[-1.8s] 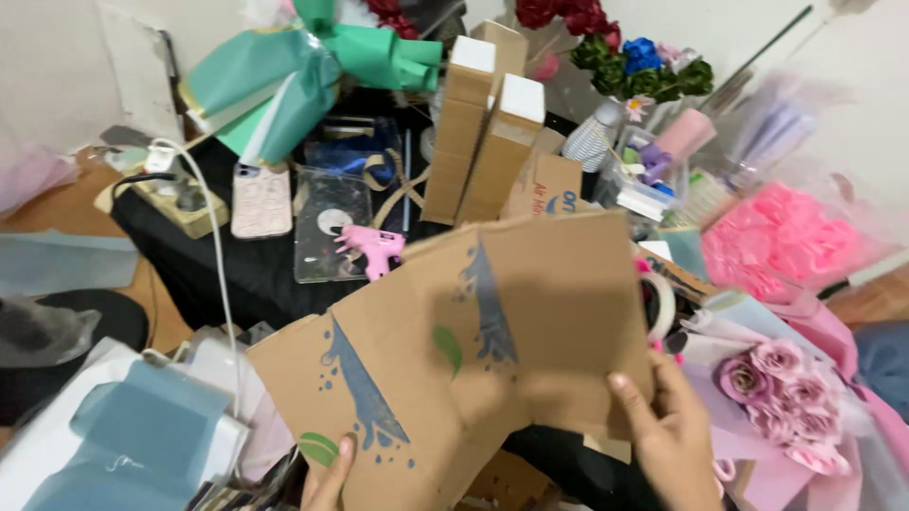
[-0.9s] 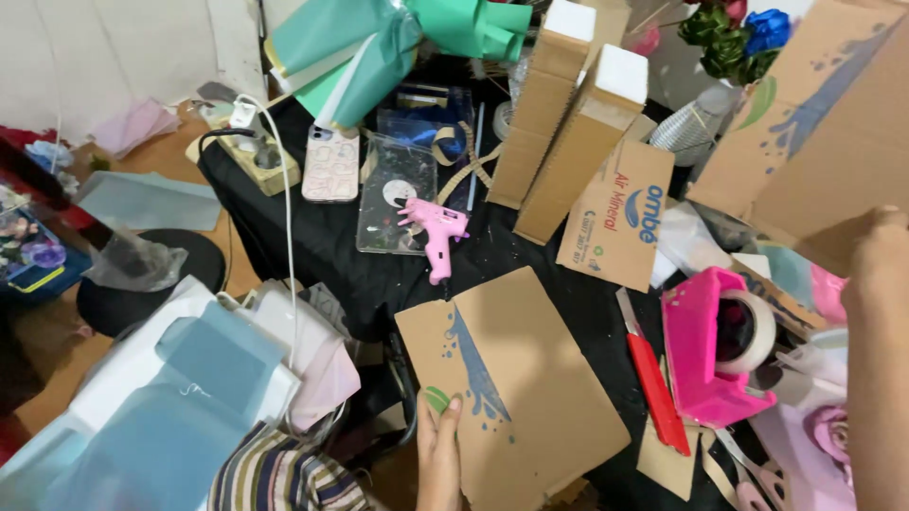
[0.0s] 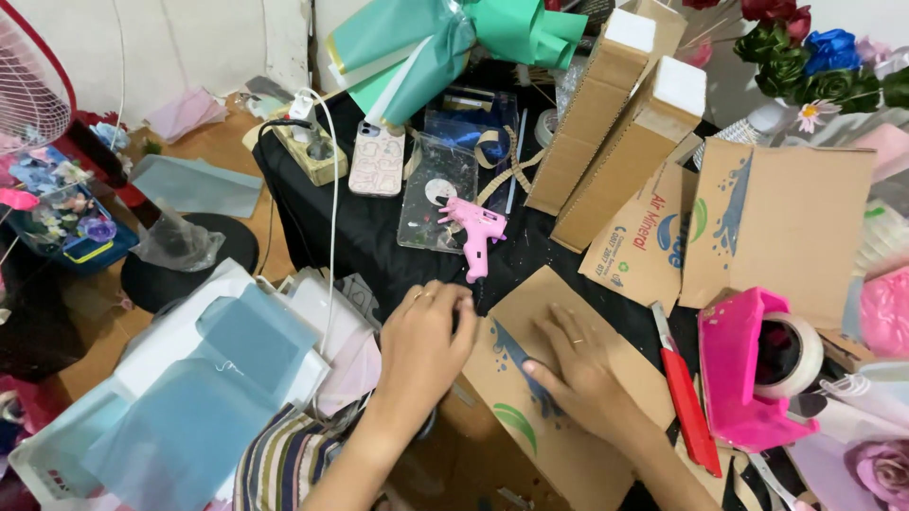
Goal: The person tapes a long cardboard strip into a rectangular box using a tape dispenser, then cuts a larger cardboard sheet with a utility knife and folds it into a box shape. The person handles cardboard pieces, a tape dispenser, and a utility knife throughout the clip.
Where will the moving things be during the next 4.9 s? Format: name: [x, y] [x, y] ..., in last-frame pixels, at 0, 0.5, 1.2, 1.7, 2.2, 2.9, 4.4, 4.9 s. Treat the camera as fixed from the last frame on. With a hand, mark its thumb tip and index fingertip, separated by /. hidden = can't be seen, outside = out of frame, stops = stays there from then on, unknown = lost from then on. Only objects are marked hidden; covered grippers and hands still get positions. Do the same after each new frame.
pink hot glue gun: [476, 229] [466, 216] [424, 192] stops
scrap of clear tape: hidden hidden hidden hidden hidden hidden [551, 380] outside
left hand: [463, 304]/[466, 304] [461, 254]/[436, 249] [425, 244]/[394, 220] [495, 409]/[469, 361] [488, 393]/[467, 346] [547, 332]/[533, 285] [548, 331]/[536, 280] [551, 327]/[537, 277]
right hand: [529, 366]/[538, 321] [521, 359]/[534, 310] [516, 359]/[530, 314] [622, 337]/[609, 322] [554, 379]/[552, 373] [540, 366]/[542, 362] [551, 407]/[541, 402] outside

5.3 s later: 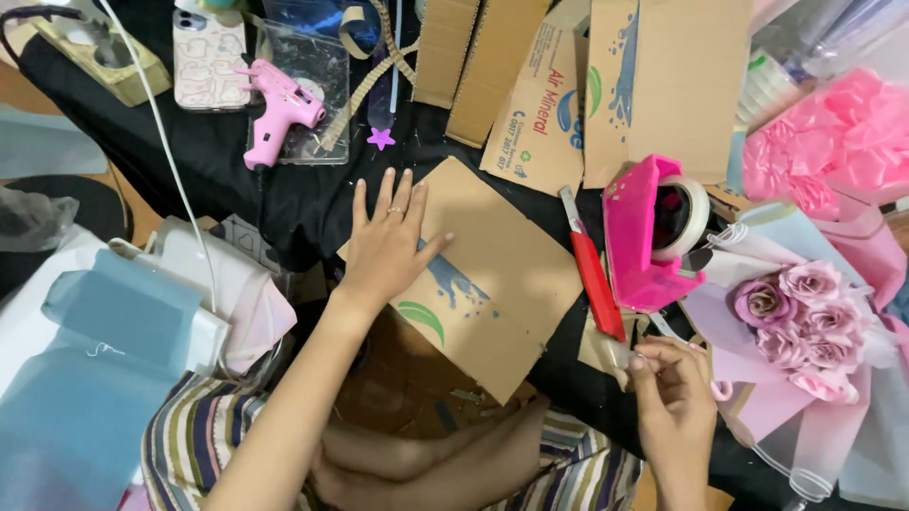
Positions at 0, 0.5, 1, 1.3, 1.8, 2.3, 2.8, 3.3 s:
cardboard sheet with blue splash print: [463, 275] [463, 275] [463, 275] [463, 275] [450, 293] [486, 235] [480, 264] [480, 264]
red utility knife: [592, 270] [592, 270] [592, 270] [585, 262] [580, 268] [624, 255] [544, 237] [494, 227]
left hand: [452, 235]/[422, 181] [453, 234]/[423, 182] [379, 207]/[384, 172] [317, 294]/[326, 285] [415, 324]/[409, 320] [459, 291]/[437, 294] [386, 331]/[371, 284] [320, 347]/[327, 316]
right hand: [639, 357]/[639, 353] [629, 369]/[659, 328] [611, 329]/[609, 306] [575, 296]/[584, 259] [570, 288]/[591, 240] [610, 287]/[610, 256] [530, 229]/[521, 210] [464, 227]/[473, 197]

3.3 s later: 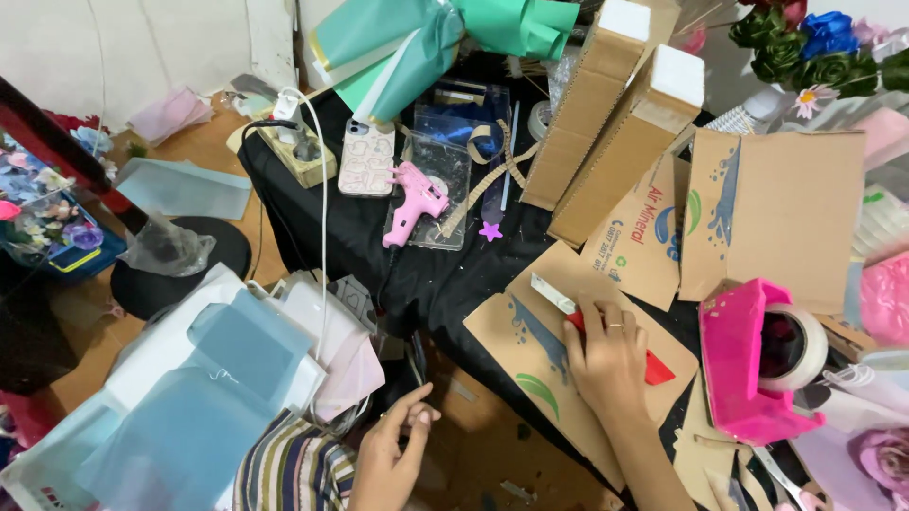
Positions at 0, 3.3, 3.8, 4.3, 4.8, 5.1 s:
red utility knife: [596, 326] [616, 340] [616, 340] [599, 330] [604, 333] [595, 372]
white foam block: hidden hidden [585, 329] [507, 300] [513, 301] [519, 291]
left hand: [425, 414]/[432, 385] [393, 429]/[399, 397] [504, 364]/[504, 316] [497, 331]/[485, 318] [498, 329]/[485, 320] [495, 324]/[487, 301]
right hand: [568, 323]/[581, 297] outside/[906, 288] [618, 323]/[601, 313] [591, 338]/[589, 304] [588, 348]/[597, 320] [591, 387]/[578, 364]

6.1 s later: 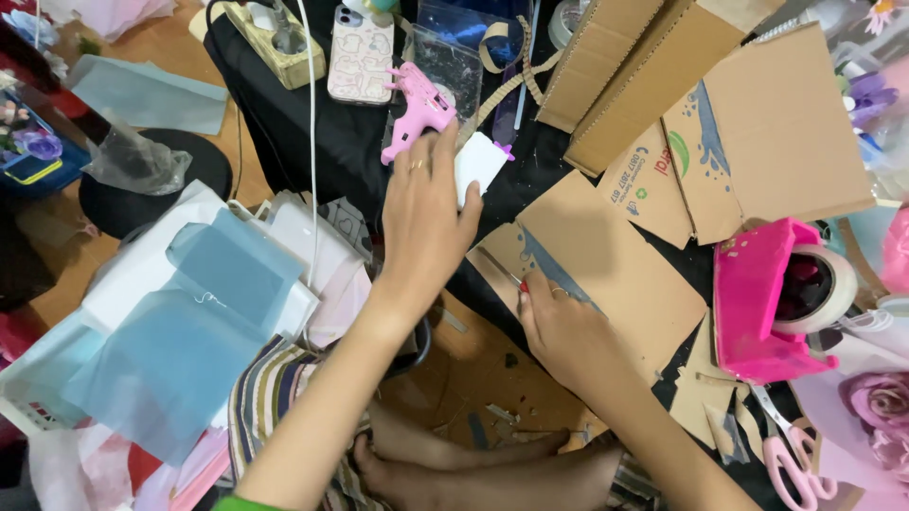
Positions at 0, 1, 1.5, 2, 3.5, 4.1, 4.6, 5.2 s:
cardboard sheet with blue splash print: [588, 287] [588, 287] [588, 287] [588, 287] [588, 287] [628, 260] [597, 287] [597, 287]
red utility knife: [523, 287] [523, 274] [542, 290] [559, 311] [612, 380] [853, 316] [634, 277] [541, 283]
left hand: [471, 184]/[450, 123] [529, 330]/[494, 268] [539, 329]/[498, 268] [544, 330]/[498, 270] [482, 296]/[475, 252] [505, 321]/[498, 271] [549, 350]/[564, 301] [537, 330]/[495, 264]
right hand: [524, 302]/[528, 289] [525, 285]/[545, 299] [548, 302]/[563, 314] [560, 323]/[576, 331] [603, 401]/[620, 376] [777, 320]/[783, 311] [616, 276]/[627, 302] [529, 285]/[545, 308]

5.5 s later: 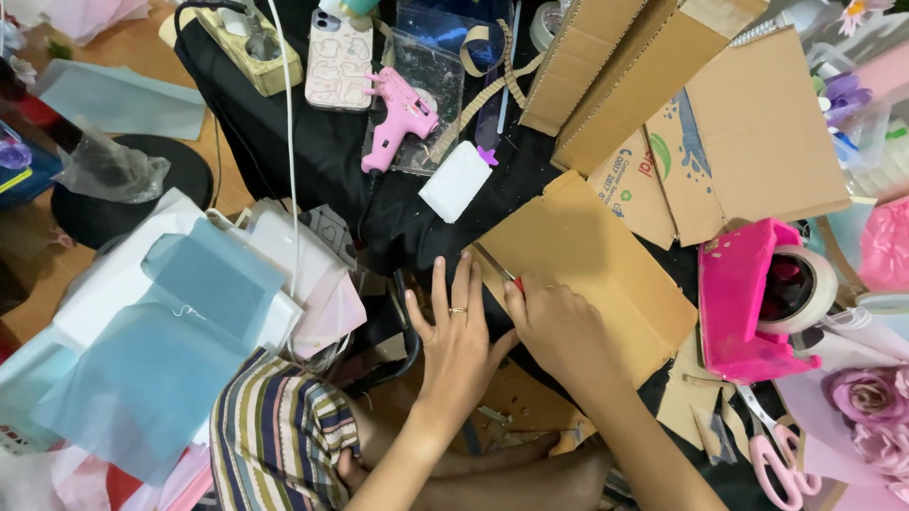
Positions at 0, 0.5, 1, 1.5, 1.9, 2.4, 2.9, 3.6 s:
red utility knife: [518, 285] [520, 281] [542, 314] [572, 345] [588, 374] [595, 381] [619, 410] [649, 449]
left hand: [520, 336]/[477, 268] [520, 335]/[475, 264] [528, 332]/[474, 266] [530, 332]/[474, 266] [530, 330]/[470, 263] [533, 312]/[475, 267] stops
right hand: [505, 289]/[526, 307] [510, 286]/[527, 312] [536, 320]/[555, 337] [565, 349]/[587, 362] [587, 373]/[613, 382] [592, 387]/[616, 384] [621, 424]/[629, 404] [646, 460]/[675, 472]

